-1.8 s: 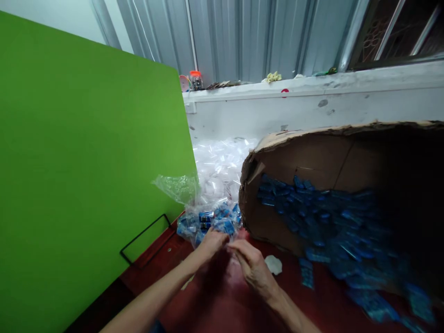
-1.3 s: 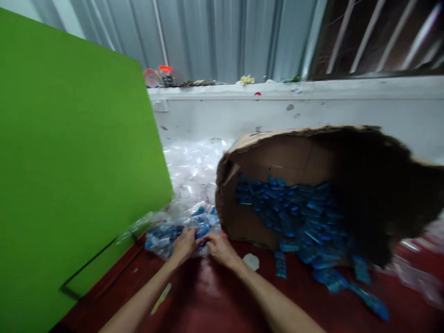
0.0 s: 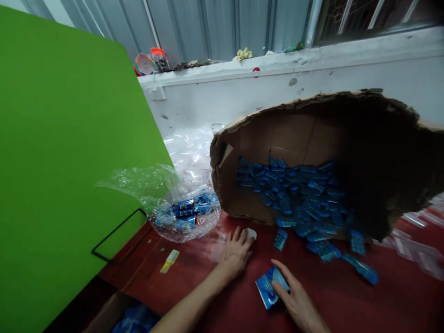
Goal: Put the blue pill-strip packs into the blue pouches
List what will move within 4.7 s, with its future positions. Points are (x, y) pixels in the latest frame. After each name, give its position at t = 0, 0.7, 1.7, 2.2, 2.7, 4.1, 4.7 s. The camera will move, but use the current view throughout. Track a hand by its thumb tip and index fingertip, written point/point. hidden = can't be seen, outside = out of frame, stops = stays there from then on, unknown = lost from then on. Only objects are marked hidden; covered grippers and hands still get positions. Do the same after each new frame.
stack of blue pouches: (271, 287) (280, 286) (288, 292) (275, 292) (269, 283) (285, 287) (275, 291)
left hand: (246, 250)/(251, 237) (274, 276)/(274, 275) (287, 301)/(289, 296) (267, 291)/(265, 282) (267, 277)/(260, 275) (267, 287)/(278, 281) (268, 297)/(270, 275)
right hand: (273, 277)/(271, 259) (294, 286)/(288, 265) (305, 290)/(302, 295) (376, 293)/(373, 299) unknown

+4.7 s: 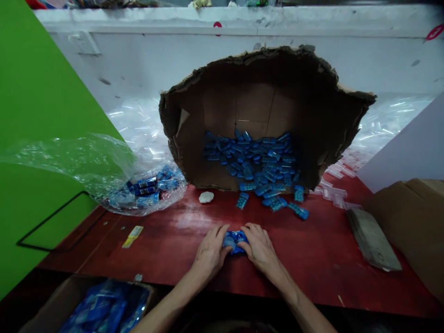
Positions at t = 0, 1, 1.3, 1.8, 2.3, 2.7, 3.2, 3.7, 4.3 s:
stack of blue pouches: (235, 241) (236, 239) (236, 238) (252, 238) (257, 231) (251, 229) (252, 232) (250, 236) (243, 241)
stack of blue pouches: hidden hidden hidden (240, 248) (215, 241) (168, 220) (179, 220) stops
left hand: (229, 247)/(232, 231) (230, 242)/(233, 241) (231, 243)/(234, 239) (236, 248)/(235, 238) (212, 241)/(210, 235) (206, 215)/(199, 204) (245, 226)/(246, 233) (242, 227)/(245, 231) (244, 223)/(243, 231)
right hand: (242, 241)/(240, 230) (248, 244)/(241, 237) (247, 245)/(239, 242) (262, 238)/(260, 239) (261, 228)/(264, 230) (253, 231)/(255, 223) (253, 232)/(251, 225) (256, 229)/(252, 223) (246, 228)/(240, 226)

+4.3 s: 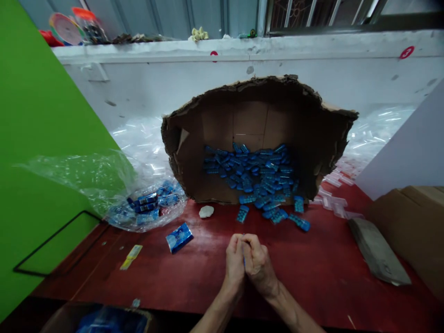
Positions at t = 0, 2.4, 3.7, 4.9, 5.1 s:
stack of blue pouches: (244, 259) hidden hidden hidden (223, 259)
pile of blue pill-strip packs: (256, 177) (252, 171) (254, 173) (260, 192) (261, 185)
left hand: (245, 239)/(244, 247) (206, 159)/(204, 159) (260, 177)/(263, 171) unknown
right hand: (247, 245)/(241, 243) (229, 164)/(226, 160) unknown

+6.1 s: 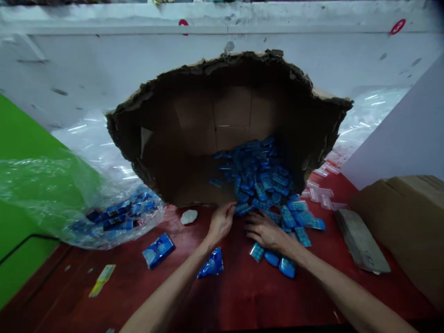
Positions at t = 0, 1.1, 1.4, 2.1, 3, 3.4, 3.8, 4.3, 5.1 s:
stack of blue pouches: (212, 264) (219, 237) (219, 241) (217, 239) (216, 243) stops
blue pouch: hidden hidden hidden (231, 241) (229, 252) (227, 256) (223, 253) (224, 252) (224, 258)
blue pill-strip pack: hidden hidden hidden hidden hidden (258, 252) (258, 252) (246, 242) (245, 251)
left hand: (232, 209)/(236, 204) (216, 241)/(214, 226) (215, 244)/(208, 229) (230, 238)/(228, 244) (225, 247)/(226, 256) (220, 249)/(223, 260) (217, 247)/(219, 257) (215, 248)/(220, 258) (214, 254)/(217, 261)
right hand: (249, 235)/(243, 231) (228, 235)/(225, 235) (230, 238)/(227, 241) (234, 235)/(234, 240) (255, 224)/(246, 218) (247, 222)/(242, 214) (238, 218)/(235, 213) (251, 236)/(252, 232) (255, 254)/(253, 243)

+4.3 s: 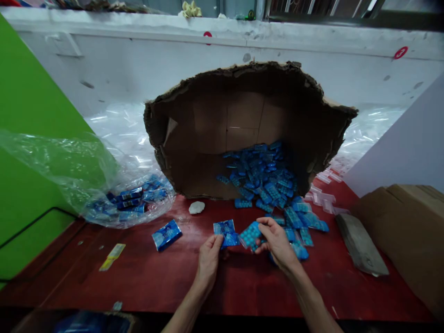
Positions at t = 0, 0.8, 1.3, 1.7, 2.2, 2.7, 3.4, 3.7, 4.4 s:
blue pouch: (230, 240) (230, 244) (231, 246) (235, 245) (237, 230) (238, 232) (242, 237) (238, 239) (130, 264)
blue pill-strip pack: (250, 234) (249, 242) (251, 247) (252, 247) (253, 238) (244, 236) (245, 240) (241, 241) hidden
left hand: (222, 235)/(225, 246) (221, 239)/(223, 246) (223, 240)/(224, 248) (226, 238)/(225, 247) (230, 226)/(231, 228) (240, 228)/(243, 236) (245, 238)/(251, 239) (243, 237)/(249, 242) (144, 258)/(146, 258)
right hand: (257, 225)/(257, 223) (261, 240)/(259, 232) (264, 247)/(263, 239) (263, 251)/(264, 243) (257, 242)/(262, 235) (249, 237)/(249, 232) (251, 246)/(248, 226) (248, 249)/(242, 231) unknown

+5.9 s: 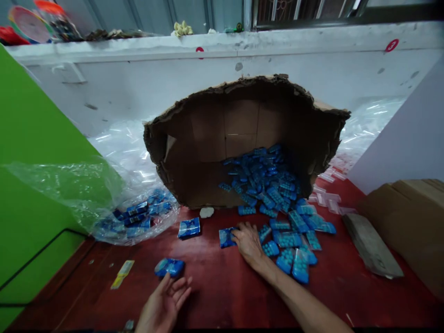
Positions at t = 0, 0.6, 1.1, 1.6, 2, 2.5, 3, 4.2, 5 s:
blue pouch: hidden (223, 242) (238, 237) (245, 240) (241, 246) (235, 247) (237, 252) (238, 249) (242, 249)
blue pill-strip pack: hidden hidden hidden hidden (268, 254) (263, 236) (259, 243) (256, 256) (248, 252)
left hand: (176, 275)/(178, 272) (216, 250)/(213, 245) (236, 233)/(237, 237) (239, 236)/(240, 244) (234, 240)/(234, 250) (230, 242)/(234, 253) (231, 245)/(237, 258) (240, 248)/(244, 251) (241, 246)/(246, 243)
right hand: (233, 237)/(233, 237) (231, 240)/(228, 242) (238, 234)/(239, 238) (254, 236)/(251, 235) (264, 230)/(255, 219) (266, 239)/(265, 215) (259, 248)/(259, 223) (259, 259)/(255, 242) (255, 251)/(252, 229)

